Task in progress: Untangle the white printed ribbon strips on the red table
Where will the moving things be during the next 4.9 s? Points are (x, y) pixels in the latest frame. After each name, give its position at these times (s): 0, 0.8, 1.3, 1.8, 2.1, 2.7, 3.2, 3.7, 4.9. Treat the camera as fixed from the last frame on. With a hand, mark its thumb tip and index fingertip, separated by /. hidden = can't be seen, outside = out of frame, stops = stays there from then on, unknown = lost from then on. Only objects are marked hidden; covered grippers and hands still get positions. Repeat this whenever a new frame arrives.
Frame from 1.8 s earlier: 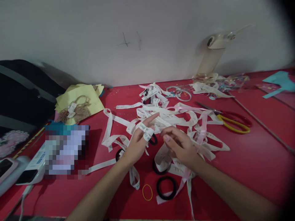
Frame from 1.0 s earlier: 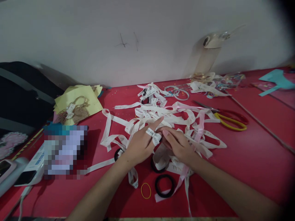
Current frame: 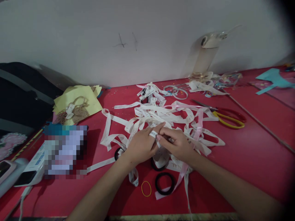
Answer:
left hand: (158, 140)/(165, 123) (159, 140)/(165, 123) (159, 140)/(162, 117) (160, 140)/(162, 117) (158, 139)/(162, 116) (161, 131)/(160, 114) (159, 130)/(158, 113) (161, 131)/(160, 116) (160, 131)/(161, 117)
right hand: (158, 137)/(163, 143) (159, 136)/(162, 142) (159, 136)/(161, 140) (159, 136)/(160, 138) (160, 136)/(160, 136) (161, 134)/(157, 132) (158, 136)/(157, 132) (160, 133)/(160, 133) (161, 132)/(161, 132)

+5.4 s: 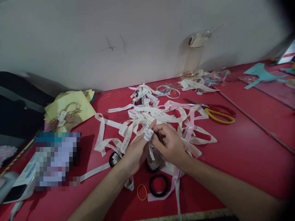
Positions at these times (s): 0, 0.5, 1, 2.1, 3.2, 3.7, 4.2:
white printed ribbon on a black hair tie: (149, 134) (151, 135) (153, 136) (162, 122) (155, 128) (150, 128) (150, 132)
left hand: (152, 131)/(155, 123) (154, 133)/(158, 126) (154, 137)/(160, 133) (153, 132)/(159, 127) (151, 132)/(149, 137) (148, 130)/(149, 136) (147, 129)/(145, 136)
right hand: (154, 136)/(155, 136) (155, 136)/(158, 135) (156, 134)/(159, 136) (164, 124)/(165, 123) (172, 114)/(162, 120) (155, 131)/(154, 131) (152, 136)/(151, 135)

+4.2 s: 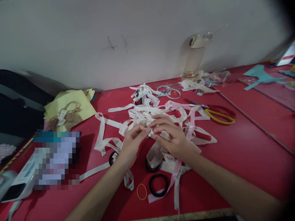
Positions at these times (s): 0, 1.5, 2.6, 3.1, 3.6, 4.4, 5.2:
left hand: (148, 129)/(146, 135) (146, 127)/(142, 123) (148, 129)/(144, 126) (150, 130)/(147, 126) (150, 130)/(149, 126) stops
right hand: (153, 136)/(152, 135) (154, 133)/(150, 133) (154, 135)/(150, 134) (156, 133)/(153, 130) (157, 128)/(157, 133) (154, 131)/(150, 129) (154, 131)/(152, 130)

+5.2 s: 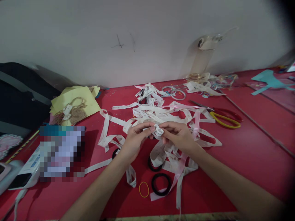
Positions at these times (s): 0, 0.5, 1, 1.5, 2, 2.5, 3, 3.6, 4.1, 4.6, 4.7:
left hand: (154, 128)/(156, 126) (158, 129)/(158, 127) (154, 127)/(157, 126) (153, 126)/(153, 121) (154, 127)/(155, 125) (158, 131)/(157, 128) (157, 130)/(155, 127) (159, 134)/(158, 123) (156, 129)/(158, 124) (158, 134)/(158, 123) (159, 136)/(159, 123)
right hand: (159, 130)/(157, 129) (161, 132)/(161, 130) (161, 131)/(160, 130) (160, 129)/(159, 124) (161, 129)/(160, 127) (165, 129)/(165, 129) (164, 128)/(163, 127) stops

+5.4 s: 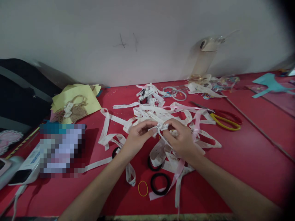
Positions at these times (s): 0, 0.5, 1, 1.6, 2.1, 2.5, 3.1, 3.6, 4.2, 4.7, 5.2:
left hand: (157, 130)/(158, 125) (155, 129)/(154, 123) (156, 130)/(156, 126) (156, 129)/(153, 127) (156, 132)/(158, 125) (159, 138)/(160, 135) (156, 137)/(154, 138) (154, 137)/(152, 139) (155, 136)/(153, 136) (155, 132)/(154, 136) (154, 134)/(153, 137)
right hand: (165, 130)/(164, 130) (165, 129)/(163, 122) (160, 128)/(157, 124) (159, 127)/(158, 125) (162, 124)/(161, 123) (161, 128)/(158, 125) (158, 130)/(156, 124) (157, 130)/(155, 124) (159, 128)/(155, 123) stops

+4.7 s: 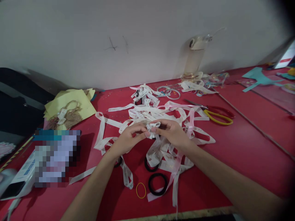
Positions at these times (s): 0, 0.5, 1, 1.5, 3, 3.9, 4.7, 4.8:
white printed ribbon on a black hair tie: (153, 130) (152, 130) (151, 130) (149, 134) (153, 135) (153, 135) (153, 128) (153, 128)
right hand: (153, 130)/(150, 123) (152, 128)/(149, 124) (152, 129)/(150, 123) (149, 135)/(148, 129) (152, 137)/(150, 129) (152, 139)/(150, 130) (155, 126)/(155, 121) (156, 124)/(155, 120)

